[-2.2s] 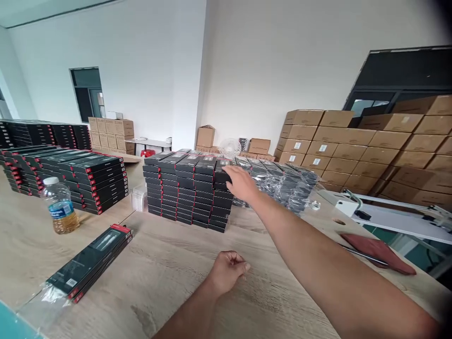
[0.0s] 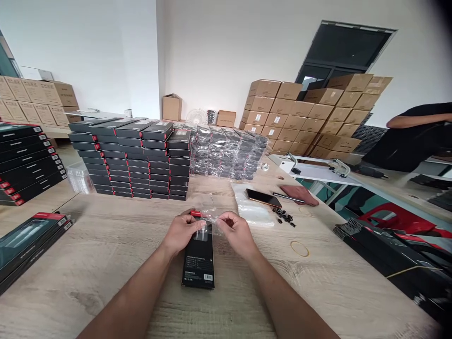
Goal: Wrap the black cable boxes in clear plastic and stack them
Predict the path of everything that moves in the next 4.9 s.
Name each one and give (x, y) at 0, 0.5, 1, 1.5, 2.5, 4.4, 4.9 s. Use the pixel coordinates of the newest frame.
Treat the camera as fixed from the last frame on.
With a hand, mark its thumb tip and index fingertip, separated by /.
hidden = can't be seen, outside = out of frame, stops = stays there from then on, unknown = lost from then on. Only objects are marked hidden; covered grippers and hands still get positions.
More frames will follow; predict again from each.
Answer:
black cable box with red top: (199, 251) (196, 250) (193, 250) (196, 271) (198, 261) (210, 229) (220, 217)
clear plastic bag: (211, 217) (214, 213) (214, 215) (211, 209) (207, 208) (211, 228) (216, 225)
left hand: (207, 221)/(197, 230) (203, 220)/(194, 229) (201, 219)/(194, 229) (208, 242)/(209, 224) (206, 231)/(208, 218) (204, 245)/(205, 233) (213, 247)/(213, 240)
right hand: (215, 220)/(217, 224) (229, 210)/(231, 214) (210, 228)/(209, 227) (223, 220)/(220, 223) (220, 218)/(226, 225) (212, 241)/(208, 222) (233, 206)/(229, 205)

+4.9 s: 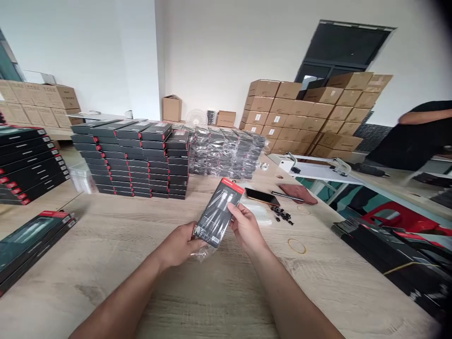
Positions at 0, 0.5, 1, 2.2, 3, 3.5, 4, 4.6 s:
black cable box with red top: (219, 214) (129, 224) outside (11, 242) stops
black cable box with red top: hidden hidden hidden (184, 133) (217, 244) (171, 260) (188, 261) (190, 259)
clear plastic bag: (215, 221) (123, 232) outside (3, 249) stops
clear plastic bag: hidden hidden hidden (241, 204) (241, 204) (211, 214) (206, 209) (227, 206)
right hand: (232, 203)/(227, 202) (203, 226)/(202, 224) (205, 226)/(202, 225) (212, 225)/(208, 230) (220, 215)/(212, 212) (208, 222)/(208, 224) (211, 220)/(208, 224) (237, 204)/(234, 205)

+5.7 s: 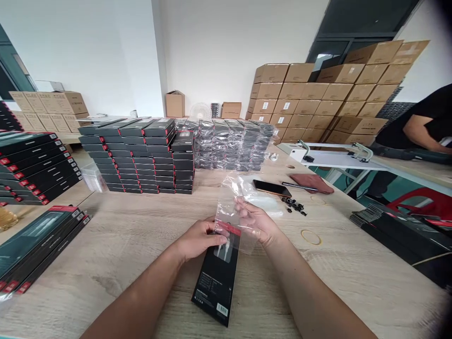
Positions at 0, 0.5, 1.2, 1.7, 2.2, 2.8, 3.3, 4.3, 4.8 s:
black cable box with red top: (218, 273) (207, 253) (210, 254) (211, 259) (203, 260) (203, 256) (204, 252) (211, 220) (212, 220)
clear plastic bag: hidden (213, 215) (212, 214) (225, 206) (220, 209) (215, 210) (218, 206) (213, 206) (212, 218)
left hand: (230, 237)/(233, 236) (214, 217)/(215, 218) (213, 220)/(214, 223) (214, 229)/(212, 208) (214, 230)/(211, 219) (214, 230)/(207, 211) (210, 221)/(208, 211) (205, 224)/(205, 217) (208, 232)/(208, 221)

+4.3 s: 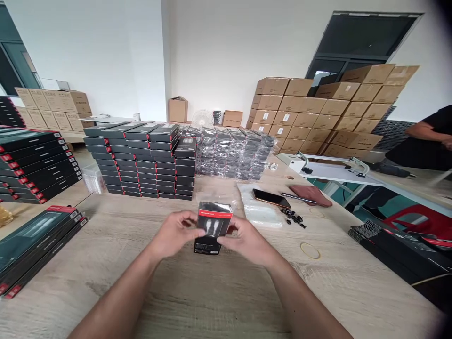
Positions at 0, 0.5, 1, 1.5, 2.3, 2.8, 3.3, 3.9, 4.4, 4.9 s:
black cable box with red top: (211, 229) (212, 229) (225, 221) (84, 192) (39, 217) stops
black cable box with red top: hidden hidden hidden hidden (187, 140) (187, 140) (182, 144) (206, 245) (210, 248) (206, 262)
clear plastic bag: (215, 215) (213, 227) (222, 232) (72, 207) (36, 220) stops
clear plastic bag: hidden hidden hidden hidden hidden hidden hidden (251, 201) (259, 196) (215, 222)
left hand: (205, 233)/(205, 225) (208, 241)/(208, 230) (221, 257)/(222, 234) (59, 245)/(72, 229) outside (204, 221)/(212, 221) (208, 218)/(205, 225) (209, 222)/(212, 217) (212, 220)/(213, 223) (215, 228)/(215, 233)
right hand: (218, 237)/(215, 222) (214, 247)/(208, 227) (237, 207)/(231, 207) (216, 222)/(215, 220) (216, 223)/(215, 223) (216, 225)/(222, 236) (178, 157)/(179, 138) (250, 209)/(249, 211) (258, 192)/(258, 199) (216, 217)/(216, 222)

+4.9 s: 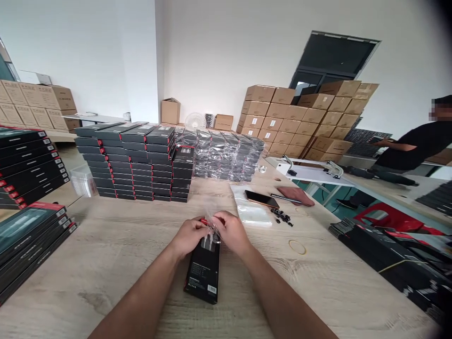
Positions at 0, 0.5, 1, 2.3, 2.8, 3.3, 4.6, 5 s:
black cable box with red top: (205, 262) (176, 242) (204, 262) (209, 257) (202, 271) (202, 264) (210, 238) (215, 237)
clear plastic bag: (213, 222) (213, 223) (212, 215) (219, 221) (218, 214) (214, 215) (215, 203) (217, 212)
left hand: (213, 229)/(213, 233) (188, 212)/(184, 222) (214, 226)/(212, 232) (209, 225)/(211, 223) (214, 239)/(212, 228) (210, 235)/(205, 218) (208, 214)/(203, 209) unknown
right hand: (214, 217)/(213, 222) (220, 227)/(220, 231) (214, 226)/(210, 228) (227, 218)/(223, 220) (219, 223)/(216, 224) (218, 222)/(210, 223) (227, 210)/(229, 217) (222, 250)/(213, 230)

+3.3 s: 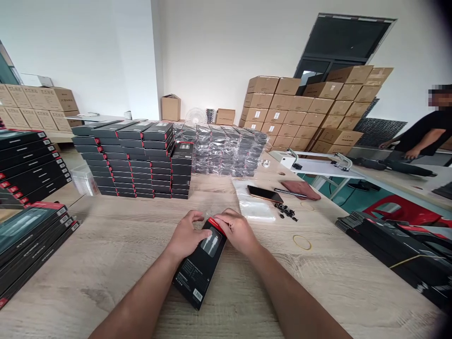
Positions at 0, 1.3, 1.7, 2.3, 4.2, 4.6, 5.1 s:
black cable box with red top: (201, 262) (207, 235) (212, 235) (215, 235) outside stops
clear plastic bag: (213, 212) (213, 200) (215, 209) (216, 232) outside stops
left hand: (210, 231)/(205, 214) (206, 211)/(202, 205) unknown
right hand: (218, 219)/(210, 220) (226, 206)/(228, 213) (221, 247)/(212, 227) (219, 245)/(211, 223) (218, 218)/(216, 216) (221, 221)/(216, 214) (182, 163)/(178, 144)

